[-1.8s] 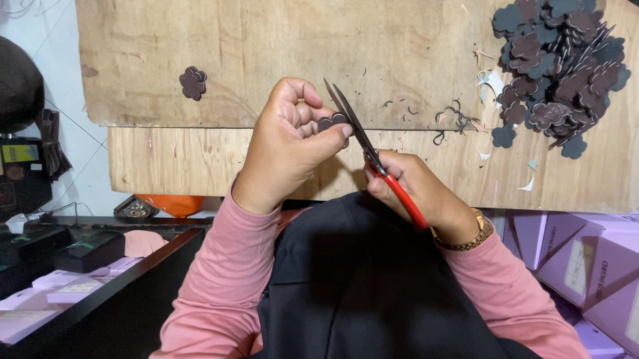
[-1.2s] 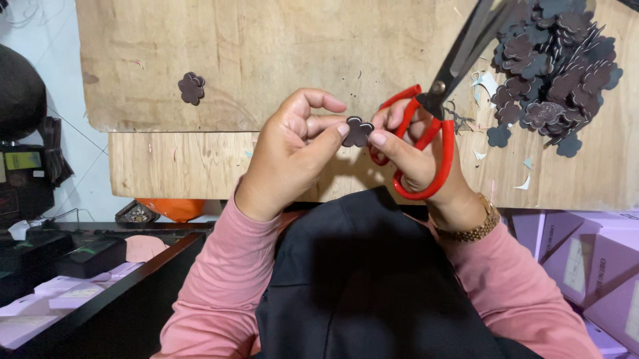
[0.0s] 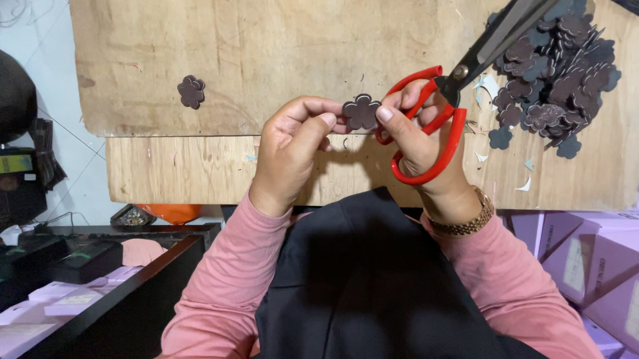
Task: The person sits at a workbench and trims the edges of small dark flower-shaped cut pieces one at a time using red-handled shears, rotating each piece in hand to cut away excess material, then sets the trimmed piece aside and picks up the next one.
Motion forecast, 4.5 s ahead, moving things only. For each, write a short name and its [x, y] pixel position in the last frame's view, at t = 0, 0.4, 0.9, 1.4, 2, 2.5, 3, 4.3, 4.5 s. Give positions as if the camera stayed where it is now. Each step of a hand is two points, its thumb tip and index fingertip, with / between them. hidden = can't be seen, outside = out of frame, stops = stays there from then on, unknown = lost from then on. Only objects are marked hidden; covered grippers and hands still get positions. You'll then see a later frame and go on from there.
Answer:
red-handled shears: [456, 79] [455, 86] [466, 91] [451, 85] [437, 100] [437, 100] [437, 103] [435, 106] [437, 113]
dark brown flower piece: [361, 113] [361, 117] [367, 124] [334, 88] [262, 98] [192, 87] stops
left hand: [327, 118]/[341, 111] [331, 115]/[341, 118] [332, 128]/[343, 130] [315, 89]/[320, 90] [244, 99]/[249, 102] [173, 85]/[175, 88] [255, 129]/[243, 127] [308, 174]/[251, 137] [320, 173]/[261, 134]
right hand: [385, 112]/[406, 100] [383, 116]/[406, 105] [393, 121]/[412, 111] [394, 107]/[405, 106] [393, 110]/[400, 110] [392, 108]/[402, 108] [393, 111]/[402, 113] [390, 107]/[400, 106] [391, 108]/[399, 113]

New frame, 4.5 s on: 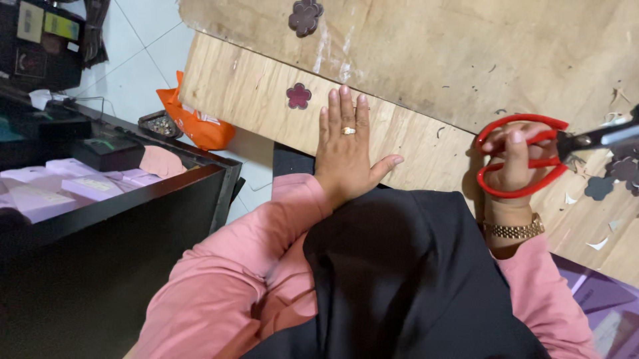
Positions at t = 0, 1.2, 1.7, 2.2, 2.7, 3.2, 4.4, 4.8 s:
red-handled shears: [573, 144] [594, 163] [592, 160] [591, 162] [633, 200] outside outside outside
left hand: [400, 157]/[358, 95] [342, 90]/[338, 90] [347, 123]/[341, 121] [330, 112]/[326, 111] [450, 133]/[450, 128] [543, 169]/[573, 167] [611, 192]/[625, 132] outside
right hand: [519, 119]/[523, 128] [542, 141]/[543, 146] [539, 136]/[541, 143] [537, 137]/[542, 143] [579, 168]/[578, 175] [636, 219]/[633, 220] outside outside

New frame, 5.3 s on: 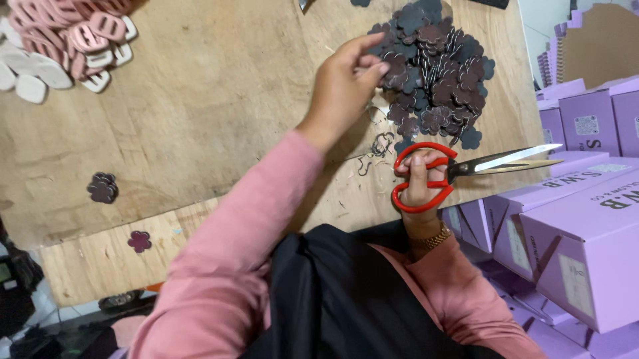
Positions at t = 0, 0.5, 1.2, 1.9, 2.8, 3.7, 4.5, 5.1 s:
red-handled shears: [460, 169] [355, 115] [332, 153] [343, 148] [337, 148] [330, 151] [274, 188] [263, 206]
dark brown flower piece: [393, 70] [278, 161] [232, 193] [258, 183] [253, 183] [249, 182] [221, 182] [225, 186]
left hand: [391, 62]/[389, 29] [249, 173]/[231, 112] [216, 210]/[204, 177] [241, 203]/[240, 173] [240, 200]/[233, 174] [238, 188]/[252, 180] [217, 187]/[220, 174] [221, 187]/[222, 181]
right hand: [417, 149]/[424, 149] [302, 157]/[314, 145] [276, 179]/[285, 172] [283, 179]/[302, 165] [285, 175]/[293, 169] [280, 181]/[288, 170] [257, 233]/[258, 211] [252, 247]/[246, 208]

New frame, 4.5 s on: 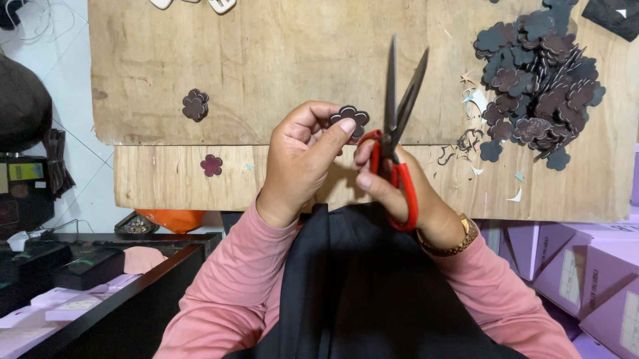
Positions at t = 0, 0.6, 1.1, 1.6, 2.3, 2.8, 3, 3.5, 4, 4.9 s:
red-handled shears: [389, 143] [369, 158] [371, 158] [374, 158] [368, 162] [361, 168] [361, 168] [362, 168] [362, 168] [369, 171]
dark brown flower piece: [349, 121] [351, 125] [357, 131] [361, 135] [349, 128] [341, 138] [341, 140] [343, 140] [341, 137] [352, 147]
left hand: [346, 123]/[349, 113] [348, 124]/[348, 120] [356, 131]/[353, 127] [361, 134]/[358, 130] [346, 132]/[346, 107] [339, 142]/[320, 101] [340, 142]/[320, 106] [341, 142]/[319, 112] [341, 138]/[317, 113] [352, 151]/[344, 144]
right hand: [360, 180]/[361, 162] [354, 192]/[344, 159] [358, 195]/[348, 161] [364, 192]/[351, 170] [368, 194]/[345, 165] [362, 207]/[347, 185] [365, 208]/[347, 184] [364, 206]/[346, 185] [367, 204]/[355, 191] [381, 207]/[349, 185]

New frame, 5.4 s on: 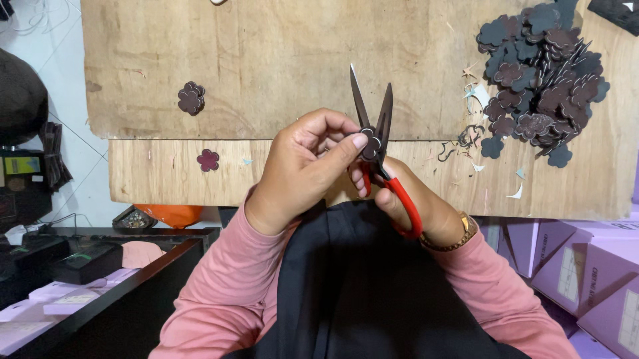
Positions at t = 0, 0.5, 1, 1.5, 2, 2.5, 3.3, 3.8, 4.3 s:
dark brown flower piece: [366, 143] [368, 148] [373, 147] [381, 149] [378, 152] [377, 151] [373, 147] [367, 147] [361, 141]
left hand: [360, 142]/[361, 139] [365, 145]/[362, 139] [370, 143]/[365, 140] [374, 146]/[372, 142] [374, 150]/[368, 143] [373, 150]/[366, 144] [371, 146]/[366, 140] [362, 143]/[361, 138] [355, 138]/[354, 129]

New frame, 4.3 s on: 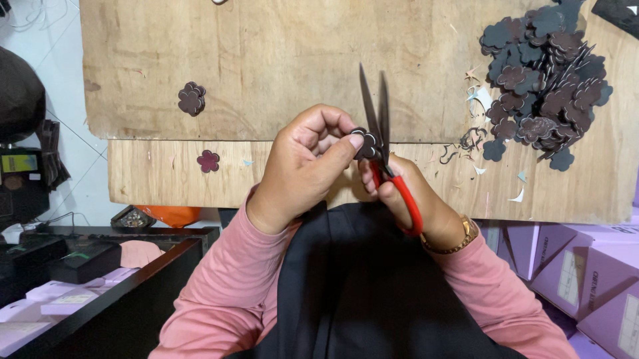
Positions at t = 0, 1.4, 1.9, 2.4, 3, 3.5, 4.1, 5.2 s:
red-handled shears: [382, 163] [434, 146] [455, 144] [379, 155] [375, 159] [375, 161] [377, 161] [373, 166]
dark brown flower piece: [362, 143] [365, 150] [374, 141] [354, 113] [361, 119] [363, 119] [363, 119] [359, 125]
left hand: [356, 140]/[355, 131] [370, 155]/[359, 113] [373, 149]/[372, 132] [351, 122]/[351, 104] [358, 131]/[350, 116] [360, 131]/[350, 118] [361, 130]/[351, 117] [355, 134]/[347, 119]
right hand: [385, 191]/[363, 179] [379, 167]/[388, 154] [389, 156]/[404, 145] [355, 191]/[357, 174] [357, 195]/[357, 176] [368, 195]/[358, 178] [374, 193]/[363, 183] [374, 196]/[364, 190]

